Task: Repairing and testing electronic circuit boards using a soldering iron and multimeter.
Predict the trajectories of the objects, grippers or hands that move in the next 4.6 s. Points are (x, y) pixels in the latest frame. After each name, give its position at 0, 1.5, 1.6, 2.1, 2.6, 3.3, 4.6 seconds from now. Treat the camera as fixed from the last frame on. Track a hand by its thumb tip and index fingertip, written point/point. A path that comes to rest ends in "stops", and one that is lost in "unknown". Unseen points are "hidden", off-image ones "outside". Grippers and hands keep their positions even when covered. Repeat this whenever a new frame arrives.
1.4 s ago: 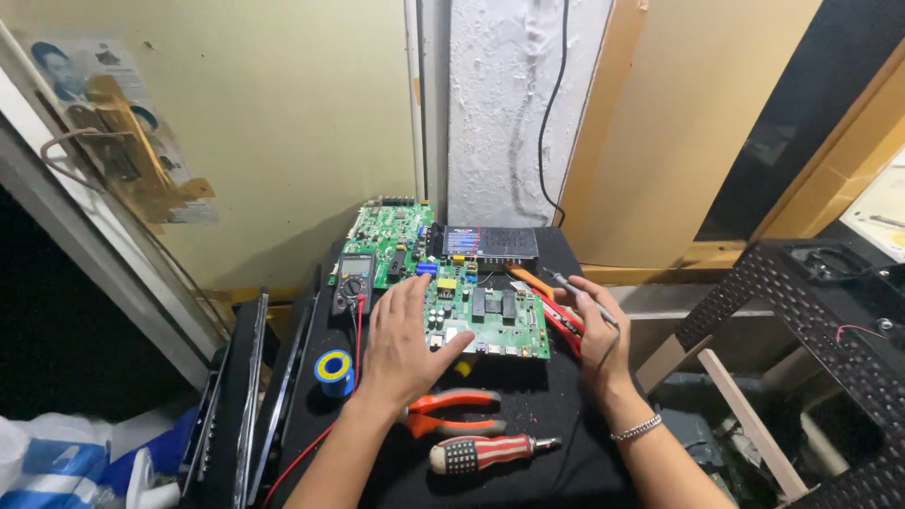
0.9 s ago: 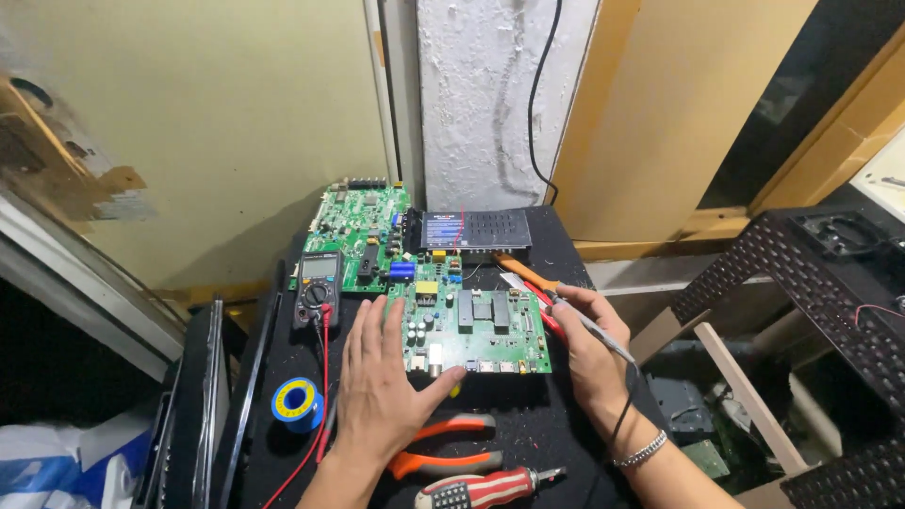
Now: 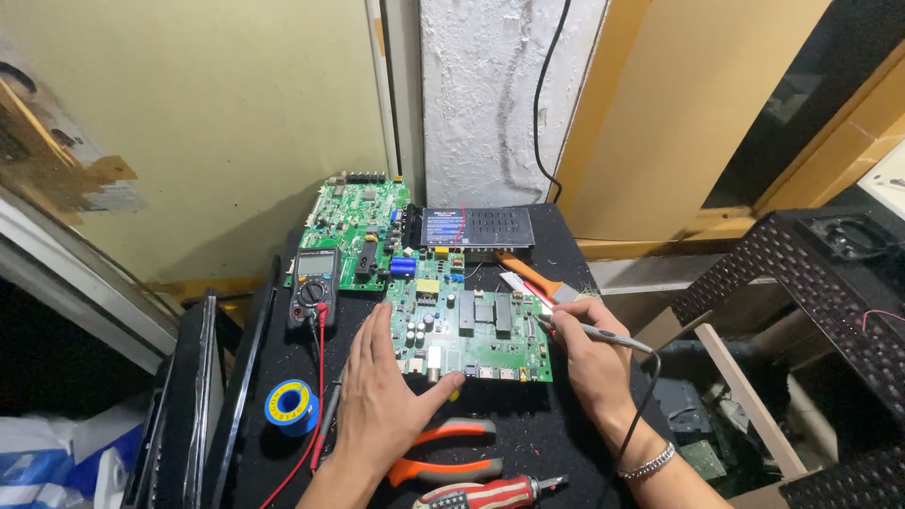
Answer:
gray multimeter probe with black lead: (600, 334) (566, 365) (556, 370) (537, 378) (542, 379) (519, 346) (516, 338)
right hand: (558, 314)/(551, 317) (521, 351)/(516, 344) (512, 360)/(505, 351) (494, 374)/(486, 360) (495, 374)/(485, 360) (478, 337)/(474, 323) (471, 329)/(468, 325)

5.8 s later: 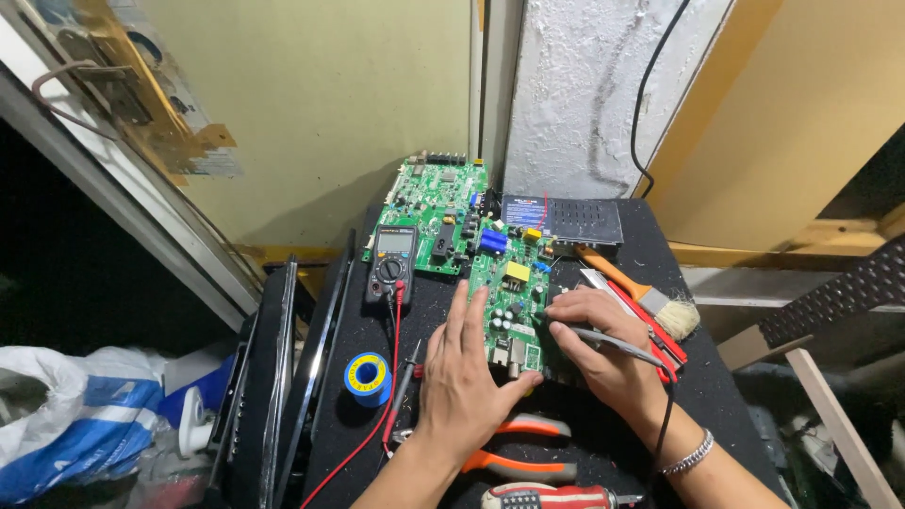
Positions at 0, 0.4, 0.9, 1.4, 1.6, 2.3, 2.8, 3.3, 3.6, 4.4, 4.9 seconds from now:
gray multimeter probe with black lead: (605, 339) (603, 334) (591, 343) (605, 341) (604, 340) (600, 320) (597, 335) (593, 335) stops
left hand: (538, 376)/(482, 288) (538, 377)/(492, 291) (535, 377)/(488, 288) (535, 377)/(479, 287) (535, 376)/(479, 286) (536, 377)/(484, 286) (535, 377)/(464, 283) stops
right hand: (554, 326)/(549, 317) (552, 326)/(546, 316) (544, 331)/(540, 321) (555, 324)/(551, 318) (553, 324)/(549, 318) (551, 312)/(550, 315) (558, 317)/(559, 301) (564, 317)/(557, 307) (564, 313)/(558, 317) stops

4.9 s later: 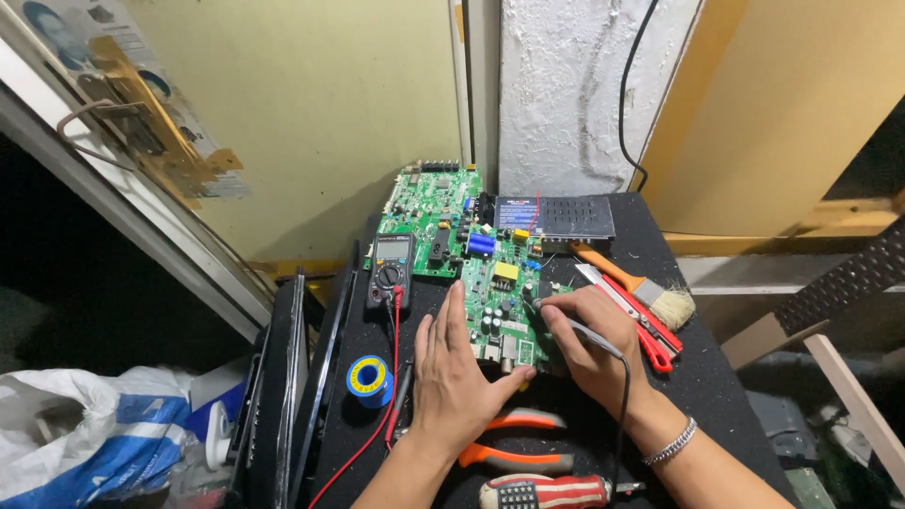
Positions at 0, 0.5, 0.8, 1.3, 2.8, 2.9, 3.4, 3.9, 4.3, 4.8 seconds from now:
right hand: (549, 310)/(544, 310) (545, 316)/(539, 311) (548, 313)/(543, 317) (549, 314)/(544, 318) (556, 311)/(555, 328) stops

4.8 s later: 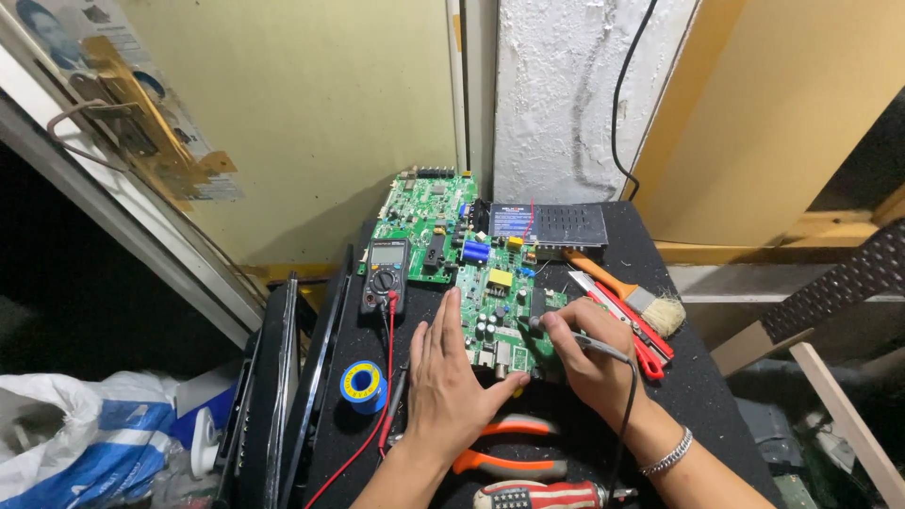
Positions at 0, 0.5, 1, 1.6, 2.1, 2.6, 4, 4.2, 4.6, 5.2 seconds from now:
gray multimeter probe with black lead: (580, 339) (579, 345) (590, 334) (577, 352) (588, 342) (597, 343) (578, 355) (577, 352) (575, 358) (570, 365)
right hand: (551, 318)/(551, 335) (550, 322)/(550, 336) (563, 310)/(552, 328) (546, 328)/(546, 338) (558, 320)/(547, 318) (572, 314)/(551, 335) (547, 335)/(542, 349) (546, 336)/(538, 347) (543, 339)/(541, 350) (536, 349)/(531, 348)

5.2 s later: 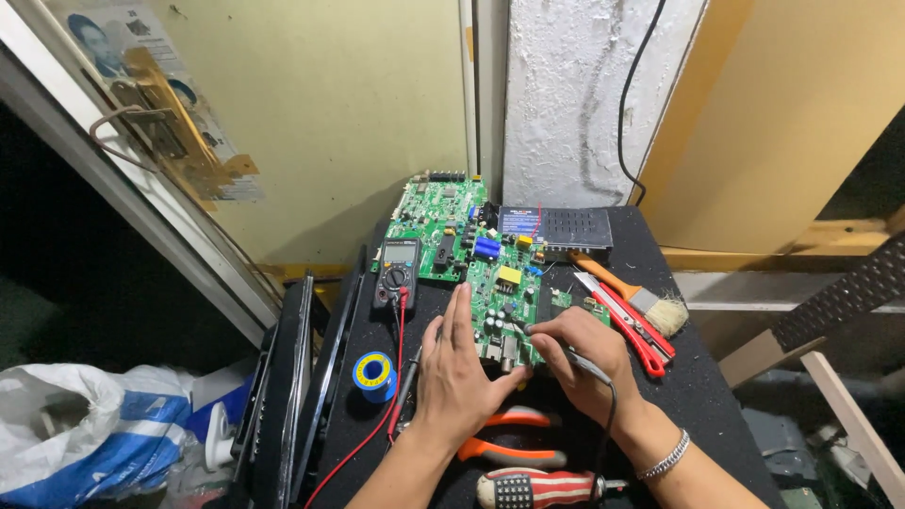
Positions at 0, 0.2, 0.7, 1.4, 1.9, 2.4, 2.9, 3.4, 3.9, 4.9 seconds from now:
green circuit board with yellow transformer: (529, 308) (528, 307) (527, 308) (514, 300) (514, 297) (511, 297) (513, 296) (516, 296) (535, 311) (540, 311)
gray multimeter probe with black lead: (571, 355) (563, 357) (582, 320) (550, 270) (548, 264) (549, 284) (550, 287) (553, 290) (655, 281) (670, 306)
right hand: (538, 339)/(534, 338) (532, 337)/(532, 340) (551, 313)/(550, 304) (530, 289)/(533, 296) (528, 286)/(531, 290) (526, 299)/(530, 298) (526, 302)/(533, 299) (527, 302)/(530, 301) (614, 286)/(615, 288) (624, 309)/(629, 328)

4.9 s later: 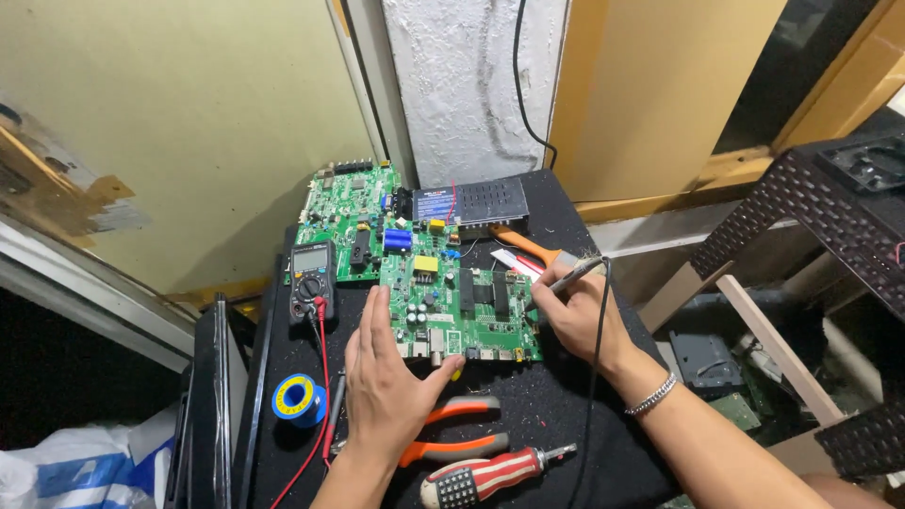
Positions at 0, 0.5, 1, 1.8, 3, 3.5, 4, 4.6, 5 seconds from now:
green circuit board with yellow transformer: (455, 303) (455, 304) (435, 311) (445, 278) (434, 256) (440, 254) stops
gray multimeter probe with black lead: (571, 277) (583, 286) (549, 391) stops
red utility knife: (520, 264) (520, 264) (524, 276) (528, 271) (532, 282) (577, 317) (572, 305) stops
left hand: (459, 359)/(381, 289) (460, 360)/(380, 289) (413, 338)/(328, 286) (408, 253)/(395, 236) (438, 287)/(411, 271) (442, 299)/(415, 270) (445, 296)/(414, 265) stops
right hand: (538, 283)/(545, 301) (541, 279)/(543, 285) (533, 290)/(541, 275) (533, 297)/(534, 258) (541, 289)/(526, 264) (502, 319)/(502, 317) stops

